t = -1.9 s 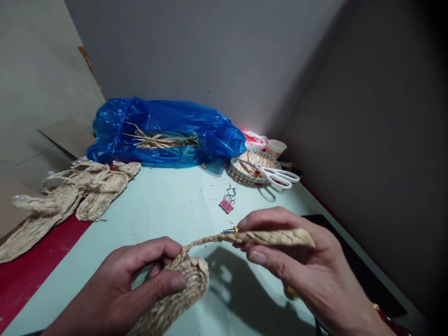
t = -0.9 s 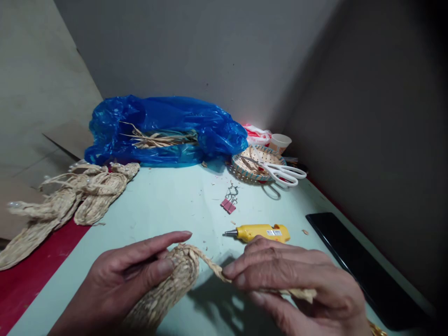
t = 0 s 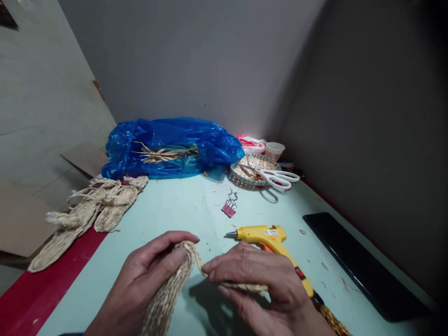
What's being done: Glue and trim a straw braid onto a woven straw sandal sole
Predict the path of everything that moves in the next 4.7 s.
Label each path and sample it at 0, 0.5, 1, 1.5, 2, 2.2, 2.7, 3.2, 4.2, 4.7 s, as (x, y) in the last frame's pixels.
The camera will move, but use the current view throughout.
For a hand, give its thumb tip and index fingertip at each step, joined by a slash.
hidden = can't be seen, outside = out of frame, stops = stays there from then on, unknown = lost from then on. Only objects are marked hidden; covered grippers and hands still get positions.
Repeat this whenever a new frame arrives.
woven straw sandal sole with braid tail: (167, 294) (161, 307) (169, 297) (184, 296) (176, 301) (183, 306) (197, 305) (197, 297) (202, 311) (208, 314)
left hand: (185, 245)/(191, 242) (184, 246)/(182, 249) (187, 237)/(191, 234) (171, 219)/(170, 215) (195, 235)/(181, 218) (203, 242)/(185, 222) (185, 231)/(192, 218) (200, 245)/(193, 239) (198, 261)/(203, 257) (201, 268)/(213, 265)
right hand: (217, 289)/(206, 284) (210, 295)/(192, 292) (226, 263)/(215, 260) (241, 232)/(234, 237) (201, 271)/(210, 233) (190, 275)/(201, 246) (204, 273)/(213, 244) (210, 265)/(209, 250) (213, 278)/(214, 286) (215, 279)/(218, 294)

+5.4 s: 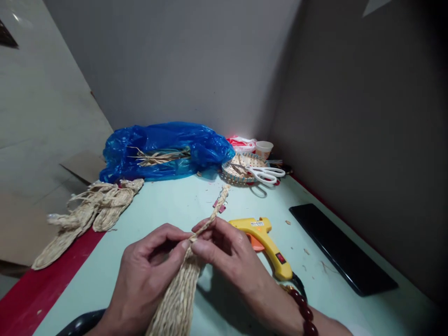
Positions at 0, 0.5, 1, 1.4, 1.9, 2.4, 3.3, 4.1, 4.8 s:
woven straw sandal sole with braid tail: (179, 297) (189, 295) (198, 296) (193, 297) (191, 262) (202, 276) (223, 256) (237, 228) (240, 242)
left hand: (192, 239)/(192, 245) (195, 239)/(191, 231) (207, 245)/(208, 257) (204, 239)/(206, 256) (185, 217)/(190, 216) (196, 232)/(196, 226) (186, 229)/(174, 254) (213, 315)/(221, 326) unknown
right hand: (194, 239)/(195, 243) (197, 246)/(200, 246) (205, 233)/(210, 238) (203, 232)/(204, 241) (230, 206)/(228, 225) (201, 245)/(207, 237) (220, 220)/(224, 222) (238, 201)/(242, 205) (235, 205)/(240, 211)

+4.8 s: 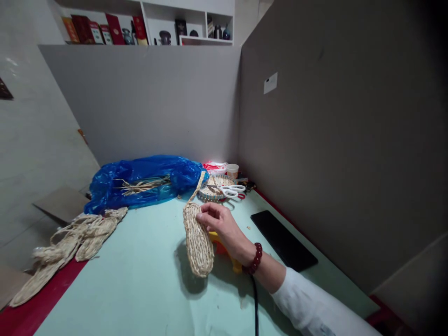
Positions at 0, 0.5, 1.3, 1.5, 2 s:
woven straw sandal sole with braid tail: (198, 241) (183, 251) (165, 263) (157, 267) (151, 270)
right hand: (194, 214)/(199, 219) (185, 232)/(186, 236) (172, 260)/(175, 256) (170, 252)/(175, 254) (174, 249)/(167, 247)

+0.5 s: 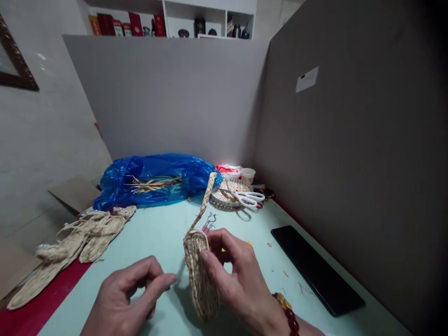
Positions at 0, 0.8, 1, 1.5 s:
woven straw sandal sole with braid tail: (201, 275) (177, 284) (167, 290) (162, 296)
left hand: (178, 268)/(160, 298) (174, 252)/(178, 250) (177, 256)/(179, 260) (182, 263)/(183, 270)
right hand: (202, 250)/(204, 254) (185, 281)/(188, 275) (183, 272)/(188, 273) (189, 269)/(181, 267)

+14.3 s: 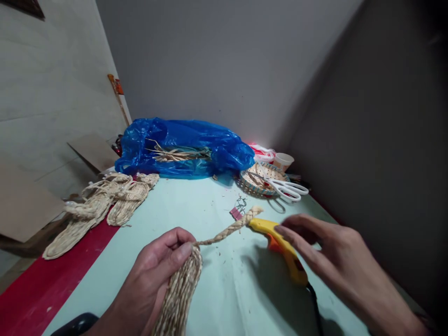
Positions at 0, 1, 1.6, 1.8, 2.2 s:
woven straw sandal sole with braid tail: (182, 289) (183, 292) (179, 300) (176, 301) (177, 303)
left hand: (198, 243)/(192, 243) (203, 249)/(194, 249) (198, 246)/(191, 254) (197, 244)/(188, 254) (191, 246)/(186, 249)
right hand: (275, 233)/(281, 241) (215, 300)/(205, 283) (203, 308)/(196, 289) (202, 317)/(191, 290) (191, 329)/(183, 296)

